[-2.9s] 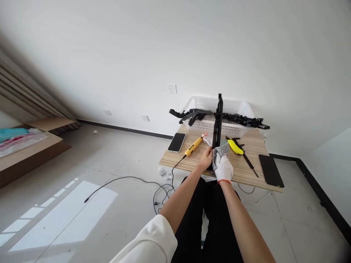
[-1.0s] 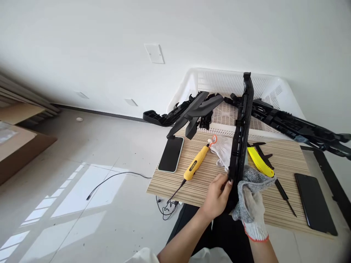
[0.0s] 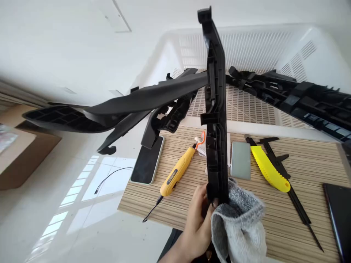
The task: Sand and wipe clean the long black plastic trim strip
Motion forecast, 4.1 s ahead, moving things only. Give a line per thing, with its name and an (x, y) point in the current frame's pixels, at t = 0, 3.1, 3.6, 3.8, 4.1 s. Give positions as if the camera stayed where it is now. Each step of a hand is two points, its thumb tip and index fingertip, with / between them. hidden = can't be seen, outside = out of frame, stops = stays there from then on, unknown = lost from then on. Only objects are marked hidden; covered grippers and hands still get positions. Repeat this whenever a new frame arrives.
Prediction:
long black plastic trim strip: (216, 124) hidden hidden hidden (196, 153)
gray wiping cloth: (239, 216) (213, 211) (209, 223) (201, 218) (197, 176)
right hand: (219, 208)/(226, 191) (207, 234)/(226, 203) (193, 239)/(206, 210) (187, 239)/(198, 205) (191, 198)/(200, 170)

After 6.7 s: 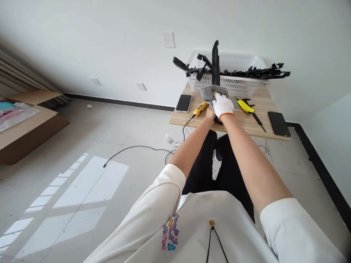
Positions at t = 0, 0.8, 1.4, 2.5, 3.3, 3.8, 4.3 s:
long black plastic trim strip: (216, 82) (224, 92) (222, 73) (220, 105) (223, 98) stops
gray wiping cloth: (212, 93) (220, 103) (217, 86) (221, 66) hidden hidden (239, 39)
left hand: (215, 101)/(219, 102) (225, 113)/(227, 109) (220, 117)/(225, 119) (222, 112)/(223, 121) (221, 116)/(223, 124) stops
right hand: (214, 100)/(214, 93) (222, 109)/(221, 103) (216, 97)/(221, 86) (214, 78)/(220, 67) unknown

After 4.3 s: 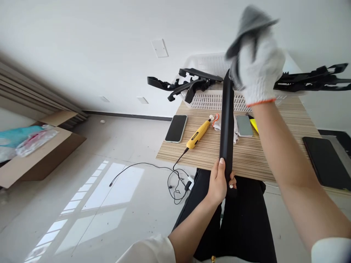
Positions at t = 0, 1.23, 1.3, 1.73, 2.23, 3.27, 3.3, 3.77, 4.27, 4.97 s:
long black plastic trim strip: (227, 128) (229, 132) (229, 132) (228, 128) (226, 121) (237, 117) (237, 117) (240, 119) (239, 121) (236, 121)
gray wiping cloth: (248, 31) (223, 82) (225, 82) (221, 151) (218, 140) (227, 133) (228, 132) (230, 133) (231, 135) (222, 139)
left hand: (223, 156)/(226, 165) (223, 157)/(228, 166) (224, 158)/(228, 167) (227, 165)/(228, 163) (228, 166)/(223, 160) unknown
right hand: (233, 56)/(240, 51) (224, 83)/(240, 67) (223, 92)/(238, 71) (216, 164)/(224, 146) (211, 149)/(221, 136) (220, 141)/(231, 128) (220, 141)/(232, 128) (222, 142)/(235, 130) (222, 143)/(236, 131) (218, 149)/(229, 133)

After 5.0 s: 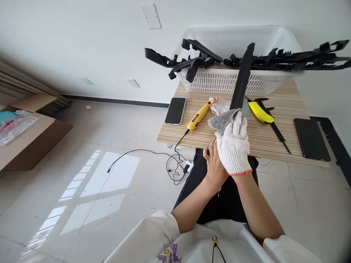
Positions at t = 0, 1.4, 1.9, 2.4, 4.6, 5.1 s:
gray wiping cloth: (223, 121) (225, 118) (228, 120) (227, 120) (226, 126) (237, 126)
right hand: (219, 130)/(230, 114) (220, 130)/(228, 115) (221, 130)/(229, 116) (222, 130)/(230, 116) (224, 134)/(232, 116) (236, 135)/(233, 122)

